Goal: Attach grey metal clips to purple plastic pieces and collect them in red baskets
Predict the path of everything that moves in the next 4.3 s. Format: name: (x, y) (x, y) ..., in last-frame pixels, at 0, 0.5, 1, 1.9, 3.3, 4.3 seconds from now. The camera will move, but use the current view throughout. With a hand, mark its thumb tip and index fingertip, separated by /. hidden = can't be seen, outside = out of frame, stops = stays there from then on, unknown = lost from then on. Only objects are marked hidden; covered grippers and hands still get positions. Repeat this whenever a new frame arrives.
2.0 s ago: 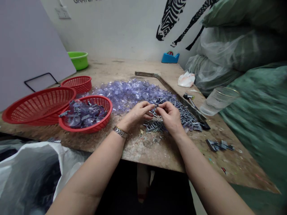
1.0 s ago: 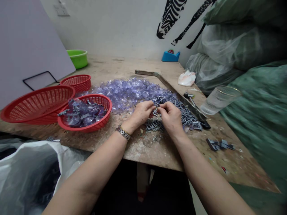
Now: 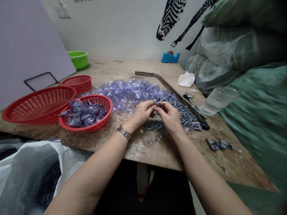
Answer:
left hand: (155, 107)/(153, 111) (156, 108)/(153, 112) (157, 109)/(154, 113) (156, 109)/(154, 112) (159, 107)/(156, 111) (111, 80)/(110, 75)
right hand: (154, 107)/(156, 105) (156, 108)/(159, 109) (156, 108)/(160, 109) (156, 108)/(161, 108) (161, 107)/(161, 107) (161, 106)/(164, 98)

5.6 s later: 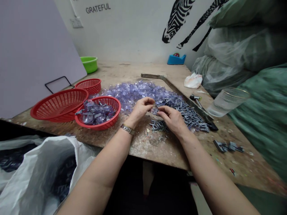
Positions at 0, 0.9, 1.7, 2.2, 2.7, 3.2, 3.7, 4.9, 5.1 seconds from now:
purple plastic piece: (153, 109) (161, 108) (151, 106) (152, 107) (159, 111) (159, 110) stops
grey metal clip: hidden hidden hidden (156, 113) (164, 110) (162, 108) stops
left hand: (154, 107)/(155, 104) (163, 106)/(159, 110) (154, 102)/(150, 104) (153, 103)/(150, 105) (161, 111)/(156, 111) (160, 109)/(156, 110) (157, 107)/(155, 107) stops
right hand: (158, 112)/(156, 111) (164, 107)/(164, 110) (151, 125)/(153, 122) (155, 117)/(154, 120) (165, 108)/(167, 109) (163, 111)/(159, 106) (162, 111)/(158, 109) (163, 109)/(164, 111) (163, 108)/(164, 111)

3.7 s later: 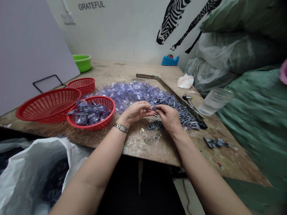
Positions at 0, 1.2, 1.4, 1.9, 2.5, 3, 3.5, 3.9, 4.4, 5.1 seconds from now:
grey metal clip: (155, 108) (156, 109) (156, 109) (155, 108) (156, 109) (157, 106) (157, 104) (157, 104) (157, 106) (159, 103)
left hand: (151, 107)/(149, 107) (153, 106)/(149, 107) (152, 107)/(150, 107) (152, 108)/(150, 111) (155, 108)/(153, 114) (155, 107)/(154, 110) (155, 107)/(154, 110) (155, 107)/(153, 111) (157, 108)/(154, 113) (157, 107)/(155, 111)
right hand: (156, 110)/(153, 109) (157, 108)/(158, 110) (157, 108)/(158, 110) (157, 109)/(157, 112) (158, 109)/(158, 113) (156, 107)/(157, 106) (156, 108)/(155, 106) (156, 108)/(157, 107) (157, 107)/(159, 108) (157, 106)/(161, 105)

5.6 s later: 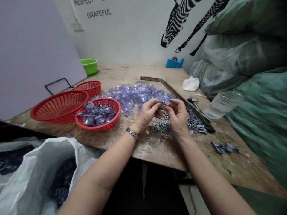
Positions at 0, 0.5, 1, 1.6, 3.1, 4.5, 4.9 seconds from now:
grey metal clip: hidden hidden hidden (158, 119) (164, 109) (162, 112) (161, 112)
left hand: (163, 103)/(161, 107) (108, 88)/(116, 87) (145, 97)/(144, 100) (159, 115)/(156, 119) (141, 110)/(139, 111) (158, 111)/(154, 112) (161, 112)/(156, 113)
right hand: (165, 107)/(169, 103) (160, 112)/(159, 111) (154, 127)/(154, 123) (158, 120)/(161, 123) (162, 110)/(164, 111) (162, 112)/(163, 114) (163, 112)/(164, 113)

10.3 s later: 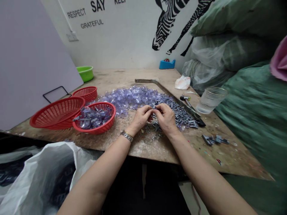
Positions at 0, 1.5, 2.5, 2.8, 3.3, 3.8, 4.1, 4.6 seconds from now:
purple plastic piece: hidden hidden (138, 113) (147, 113) (152, 114) (146, 115) stops
grey metal clip: hidden hidden hidden hidden hidden hidden (155, 124) (156, 115)
left hand: (154, 110)/(152, 114) (128, 111)/(129, 112) (137, 113)/(137, 112) (147, 112)/(145, 109) (153, 115)/(150, 116) (149, 111)/(145, 114) (148, 113)/(145, 115) (150, 114)/(146, 116)
right hand: (154, 109)/(155, 111) (153, 113)/(150, 114) (152, 114)/(148, 109) (151, 114)/(148, 114) (154, 112)/(154, 114) (155, 124)/(151, 123) (156, 124)/(155, 123) (157, 116)/(155, 116)

